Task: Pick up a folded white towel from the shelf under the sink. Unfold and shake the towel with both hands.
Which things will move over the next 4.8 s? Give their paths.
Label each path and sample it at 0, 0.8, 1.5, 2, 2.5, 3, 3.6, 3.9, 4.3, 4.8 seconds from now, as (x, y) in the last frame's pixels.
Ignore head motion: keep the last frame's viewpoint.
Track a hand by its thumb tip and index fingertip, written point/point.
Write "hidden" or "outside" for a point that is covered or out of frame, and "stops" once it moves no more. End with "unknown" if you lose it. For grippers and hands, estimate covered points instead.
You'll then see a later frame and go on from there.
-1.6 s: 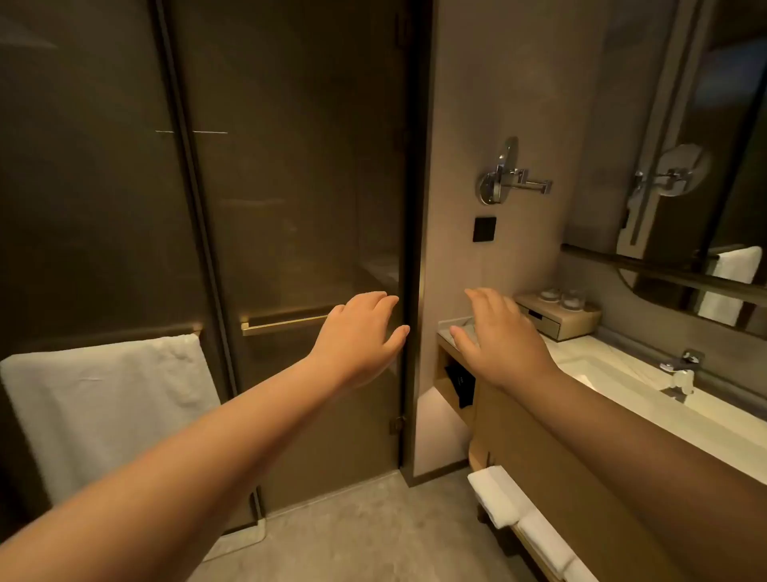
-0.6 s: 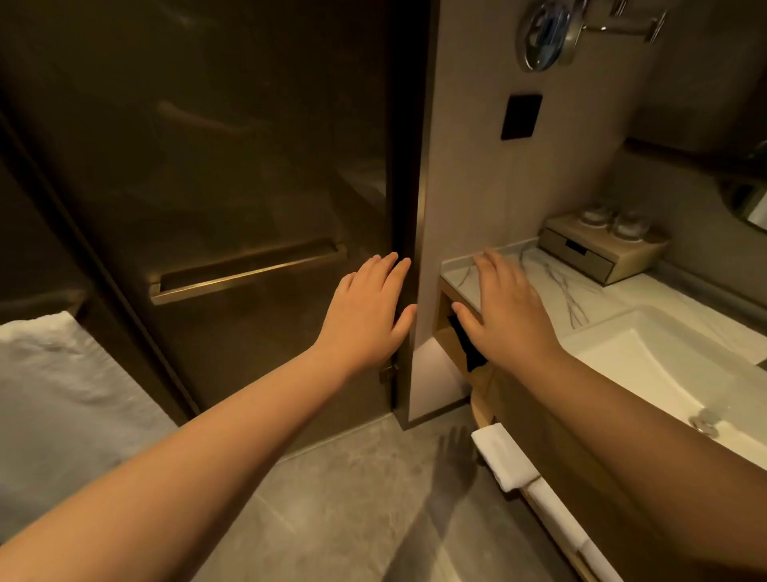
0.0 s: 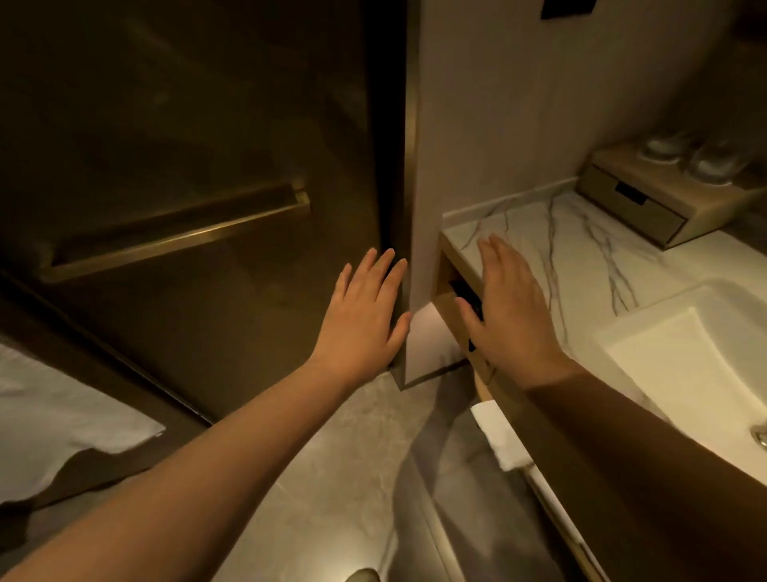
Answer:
white towel: (500, 434) (500, 434) (500, 434) (500, 434) (507, 425) (457, 430) (349, 443) outside outside hidden
left hand: (410, 309)/(401, 257) (422, 385)/(423, 355) (464, 438)/(467, 413) (481, 447)/(492, 429) (482, 452)/(489, 427) (448, 437)/(454, 416) (319, 429)/(328, 394) (208, 543)/(219, 480) outside unknown
right hand: (456, 294)/(481, 236) (447, 391)/(461, 359) (482, 455)/(495, 428) (505, 469)/(506, 444) (502, 460)/(506, 445) (472, 444)/(475, 430) (359, 437)/(364, 401) outside/(234, 537) outside unknown

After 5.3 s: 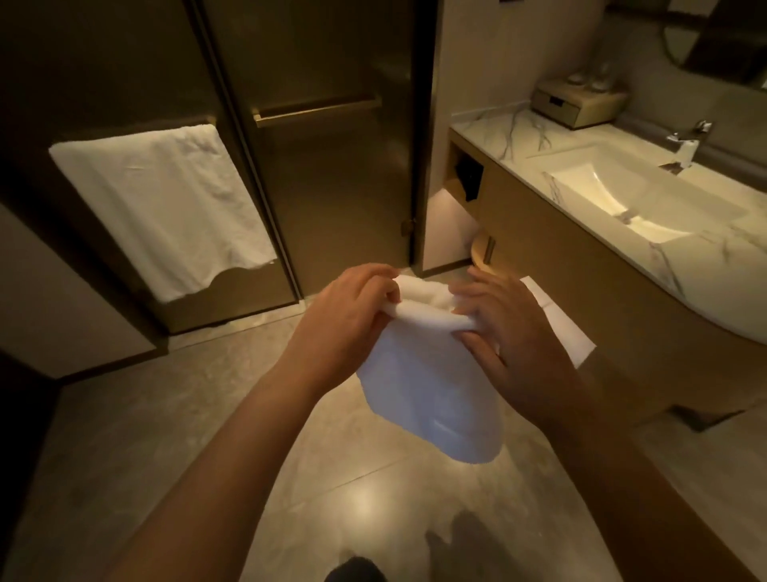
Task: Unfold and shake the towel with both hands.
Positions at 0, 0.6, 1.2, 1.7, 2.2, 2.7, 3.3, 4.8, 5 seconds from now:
white towel: (429, 366) (353, 432) (273, 447) (215, 476) (192, 495) (219, 489) (194, 490) (188, 543) (202, 523)
left hand: (388, 315)/(392, 299) (315, 364)/(310, 344) (231, 389)/(226, 364) (156, 407)/(164, 389) (126, 446)/(141, 424) (132, 460)/(133, 446) (109, 480)/(117, 454) (157, 464)/(189, 419) (159, 465)/(190, 427)
right hand: (453, 330)/(452, 310) (372, 391)/(379, 363) (274, 405)/(283, 379) (195, 413)/(206, 376) (159, 426)/(163, 385) (215, 408)/(228, 360) (214, 417)/(229, 381) (166, 521)/(198, 458) (196, 497)/(212, 457)

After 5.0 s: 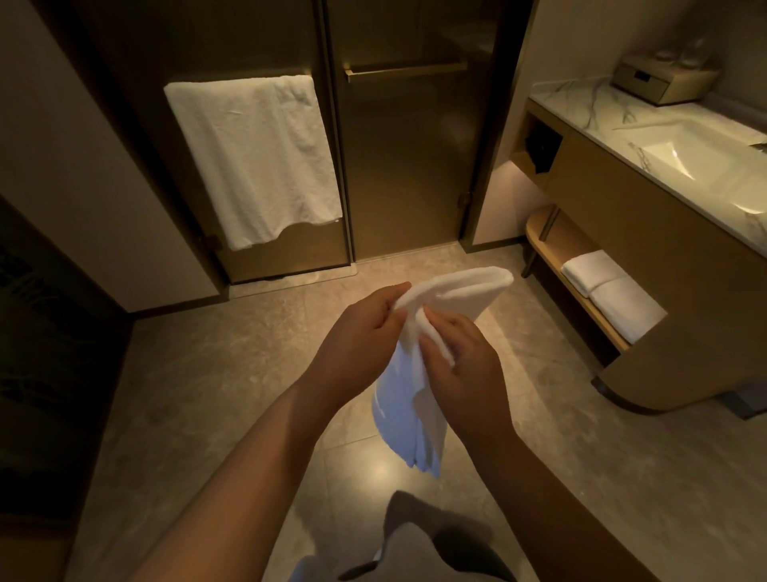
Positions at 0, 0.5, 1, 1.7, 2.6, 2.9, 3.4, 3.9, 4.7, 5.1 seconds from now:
white towel: (410, 366) (433, 374) (436, 363) (412, 388) (431, 341) (411, 360) (440, 344) (422, 361) (416, 376) (417, 374)
left hand: (401, 304)/(416, 283) (362, 274)/(378, 266) (393, 283)/(410, 267) (415, 299)/(416, 287) (404, 280)/(410, 287) (411, 277)/(414, 279) (414, 297)/(410, 305) (433, 277)/(430, 279) (421, 294)/(413, 295) (395, 289)/(372, 295)
right hand: (422, 337)/(426, 312) (508, 311)/(500, 287) (497, 309)/(504, 279) (447, 291)/(442, 288) (512, 240)/(507, 231) (435, 291)/(448, 257) (494, 238)/(489, 228) (460, 289)/(453, 279) (438, 295)/(427, 285) (475, 276)/(462, 263)

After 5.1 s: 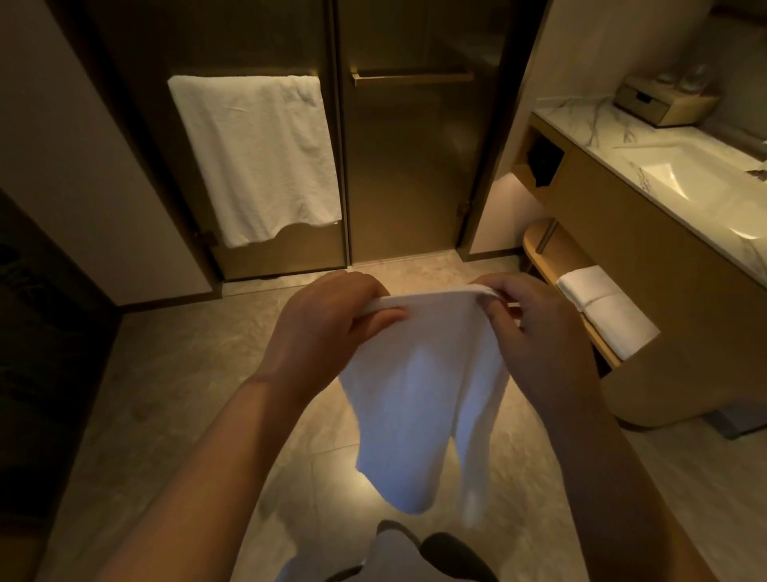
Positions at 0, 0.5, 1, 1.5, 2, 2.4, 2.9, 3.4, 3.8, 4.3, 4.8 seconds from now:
white towel: (422, 390) (399, 408) (404, 412) (409, 419) (417, 411) (422, 408) (430, 394) (475, 367) (544, 334) (579, 329) (576, 322)
left hand: (404, 303)/(379, 306) (427, 327)/(408, 314) (426, 311)/(423, 297) (442, 330)/(449, 303) (426, 317)/(435, 306) (371, 305)/(382, 301) (323, 303)/(328, 298) (377, 272)/(377, 269) (435, 247)/(429, 243) (486, 255)/(483, 250) (486, 234)/(484, 232)
right hand: (484, 292)/(471, 277) (449, 313)/(442, 313) (433, 305)/(432, 301) (443, 311)/(440, 306) (451, 315)/(450, 314) (513, 316)/(511, 308) (544, 333)/(545, 324) (605, 308)/(603, 303) (644, 287)/(645, 286) (659, 283)/(657, 281) (637, 269)/(635, 268)

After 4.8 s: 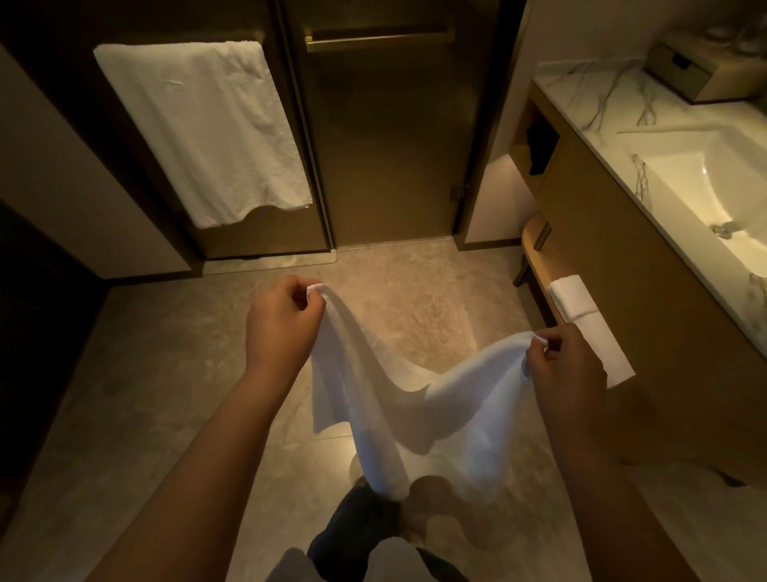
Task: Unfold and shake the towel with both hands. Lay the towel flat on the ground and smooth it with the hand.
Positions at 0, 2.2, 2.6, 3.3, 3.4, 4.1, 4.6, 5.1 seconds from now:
white towel: (419, 410) (405, 198) (397, 260) (393, 277) stops
left hand: (314, 286)/(319, 280) (368, 188)/(370, 187) (367, 251)/(369, 250) (373, 288)/(375, 288) (374, 294)/(376, 293) (382, 289)/(380, 281) (374, 289)/(377, 284) (373, 289)/(374, 285)
right hand: (532, 338)/(534, 335) (442, 194)/(441, 189) (427, 255)/(424, 254) (415, 289)/(412, 290) (411, 292)/(409, 293) (418, 281)/(418, 281) (417, 282)/(417, 281) (412, 281)/(411, 280)

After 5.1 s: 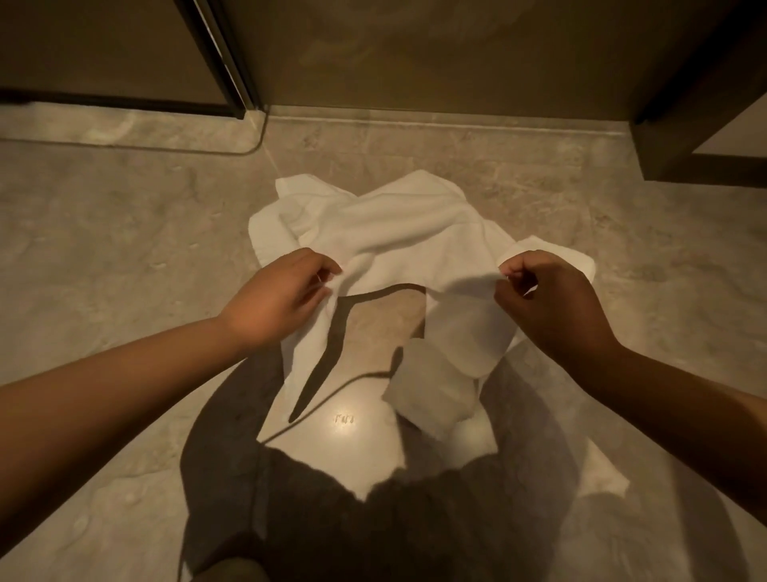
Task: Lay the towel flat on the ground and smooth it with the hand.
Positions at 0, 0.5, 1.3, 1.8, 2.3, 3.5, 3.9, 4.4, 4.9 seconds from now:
white towel: (413, 264) (389, 313) (408, 307) (411, 307) (415, 312) (427, 318) (429, 326) (430, 326) (429, 336)
left hand: (329, 287)/(337, 270) (275, 336)/(294, 331) (431, 354)/(454, 305) (424, 356)/(446, 308) (422, 356)/(444, 308) (422, 374)/(444, 319) (407, 398)/(442, 351) (405, 384)/(424, 325) (391, 407)/(418, 351)
right hand: (496, 283)/(496, 280) (464, 347)/(459, 337) (502, 360)/(489, 319) (512, 296)/(495, 290) (592, 315)/(579, 310) (551, 350)/(572, 313) (580, 354)/(589, 299) (517, 370)/(550, 315) (569, 363)/(577, 298)

